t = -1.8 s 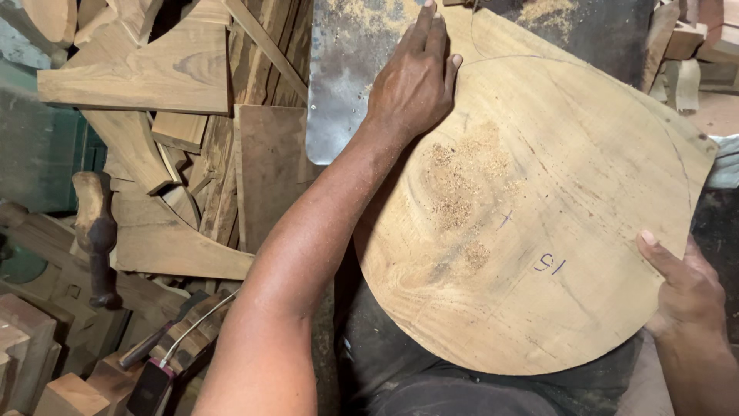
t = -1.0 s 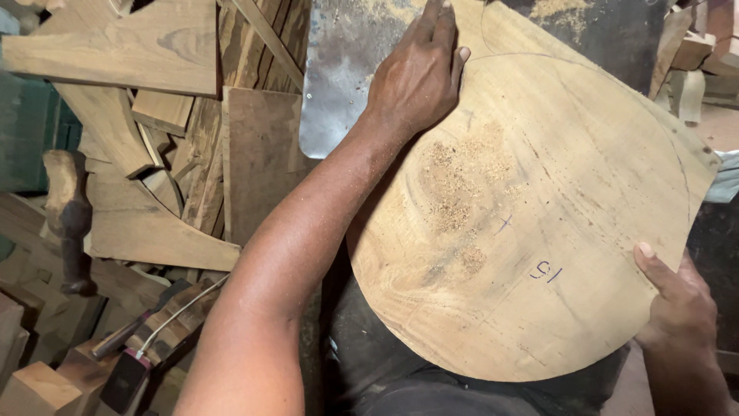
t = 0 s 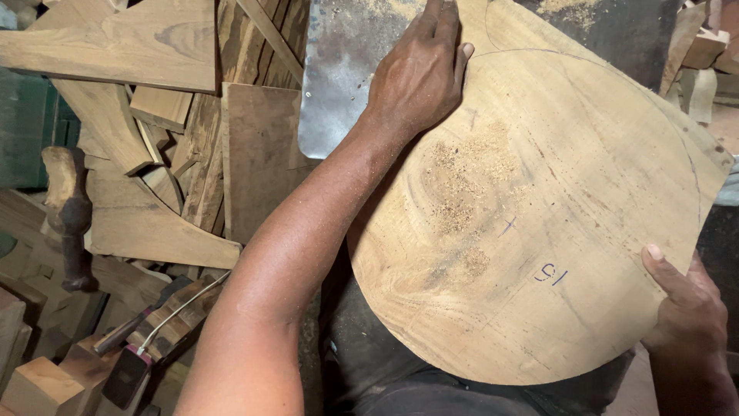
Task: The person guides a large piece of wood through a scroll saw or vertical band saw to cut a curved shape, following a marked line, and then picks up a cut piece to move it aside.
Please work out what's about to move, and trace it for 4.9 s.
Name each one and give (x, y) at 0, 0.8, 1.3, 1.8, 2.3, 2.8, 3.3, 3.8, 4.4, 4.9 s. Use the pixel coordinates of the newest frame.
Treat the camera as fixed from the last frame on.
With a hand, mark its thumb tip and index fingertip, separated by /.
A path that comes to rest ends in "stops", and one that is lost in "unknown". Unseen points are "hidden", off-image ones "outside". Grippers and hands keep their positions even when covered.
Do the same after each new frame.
left hand: (465, 44)/(446, 3) (464, 46)/(444, 5) (462, 50)/(442, 9) (461, 53)/(440, 10) (461, 50)/(441, 9) (460, 56)/(437, 19) (462, 55)/(439, 19) (461, 56)/(439, 20) (462, 56)/(440, 22) (462, 55)/(440, 16)
right hand: (648, 253)/(651, 230) (643, 254)/(648, 229) (642, 260)/(643, 239) (650, 257)/(652, 245) (631, 269)/(642, 238) (643, 269)/(667, 240) (644, 268)/(667, 242) (642, 269)/(664, 246) (641, 269)/(660, 249) (642, 270)/(659, 252)

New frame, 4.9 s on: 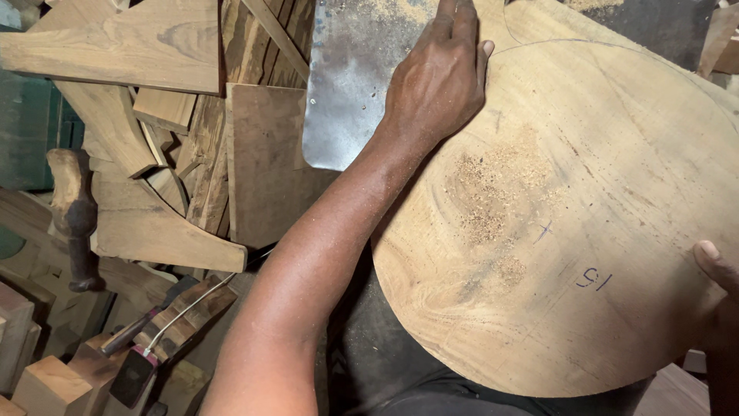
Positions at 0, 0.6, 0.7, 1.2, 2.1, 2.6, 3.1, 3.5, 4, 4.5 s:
left hand: (488, 43)/outside (485, 44)/outside (485, 44)/outside (489, 41)/outside (489, 42)/outside (489, 30)/outside (499, 22)/outside (514, 33)/outside (551, 59)/outside (564, 53)/outside
right hand: (679, 276)/(699, 257) (673, 276)/(689, 261) (678, 276)/(693, 261) (689, 284)/(694, 252) (685, 279)/(690, 252) (689, 285)/(687, 255) (689, 295)/(690, 269) (687, 306)/(693, 274) (688, 303)/(685, 278) (678, 329)/(688, 290)

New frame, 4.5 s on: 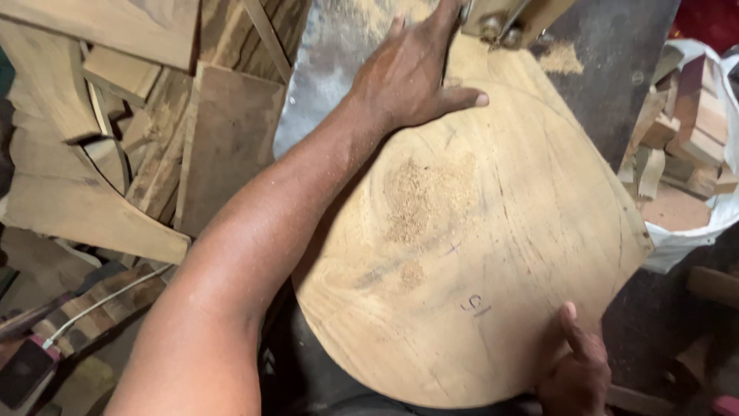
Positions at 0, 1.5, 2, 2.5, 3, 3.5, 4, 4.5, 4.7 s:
large round wooden board marked 15: (465, 233) (456, 235) (452, 237) (452, 238) stops
left hand: (481, 98)/outside (487, 106)/outside (491, 107)/outside (495, 107)/outside (495, 114)/outside (497, 113)/outside (496, 118)/outside (499, 119)/outside (499, 112)/outside
right hand: (553, 337)/(562, 305) (529, 129)/(558, 65) (533, 131)/(554, 77) (537, 132)/(556, 81) (534, 137)/(550, 86) (539, 137)/(555, 88) (546, 132)/(562, 85) stops

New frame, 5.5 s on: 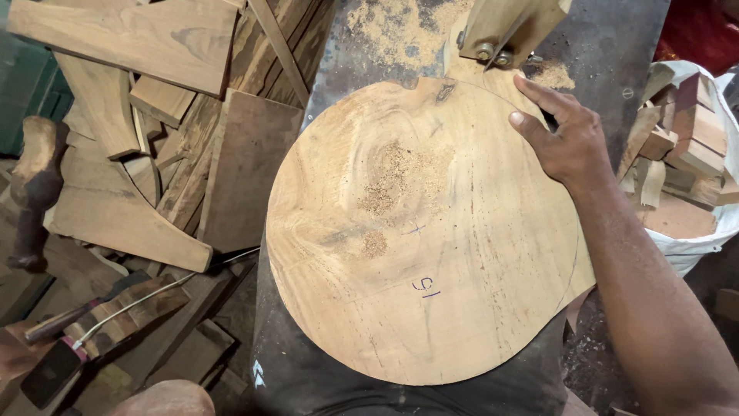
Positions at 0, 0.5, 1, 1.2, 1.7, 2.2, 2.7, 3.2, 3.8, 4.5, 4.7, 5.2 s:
large round wooden board marked 15: (425, 224) (427, 228) (424, 227) (424, 228) (424, 228) (426, 227) (422, 224) (416, 220) (416, 220) (412, 215) (411, 215) (407, 211)
left hand: (403, 266)/(373, 183) (402, 294)/(370, 201) (429, 299)/(395, 208) (435, 292)/(399, 196) (445, 285)/(406, 170) (435, 82)/(434, 69) (450, 77)/(444, 36) (452, 71)/(450, 28) (453, 69)/(450, 26) (449, 70)/(449, 27) (455, 62)/(455, 16) (454, 62)/(457, 17)

